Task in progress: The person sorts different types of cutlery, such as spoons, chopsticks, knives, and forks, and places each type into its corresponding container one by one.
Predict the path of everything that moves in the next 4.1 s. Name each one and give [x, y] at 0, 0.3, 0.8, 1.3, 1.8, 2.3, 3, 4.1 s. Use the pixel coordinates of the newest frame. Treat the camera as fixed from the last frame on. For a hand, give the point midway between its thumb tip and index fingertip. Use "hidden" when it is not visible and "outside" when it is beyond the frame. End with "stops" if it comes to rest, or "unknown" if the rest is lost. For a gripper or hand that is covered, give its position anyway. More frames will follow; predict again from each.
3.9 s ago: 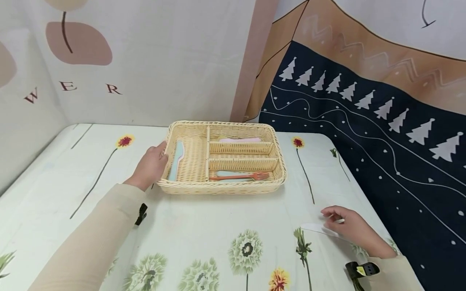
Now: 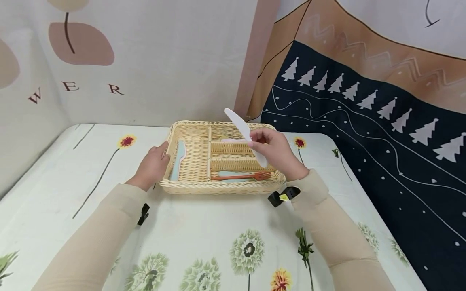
white plastic knife: [247, 136] [237, 127] [223, 126] [213, 126] [203, 128] [195, 133] [187, 142] [184, 155]
right hand: [243, 140] [231, 131] [215, 128] [204, 126] [194, 128] [186, 133] [179, 141] [175, 154]

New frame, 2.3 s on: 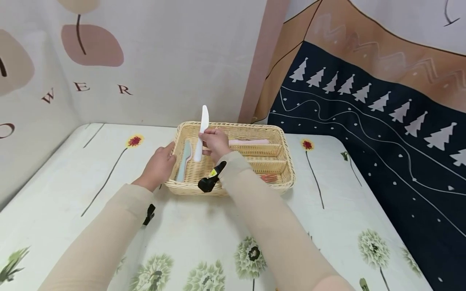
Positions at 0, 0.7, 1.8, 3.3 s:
white plastic knife: [202, 133] [194, 142] [190, 156] [193, 163]
right hand: [193, 134] [185, 142] [181, 154] unknown

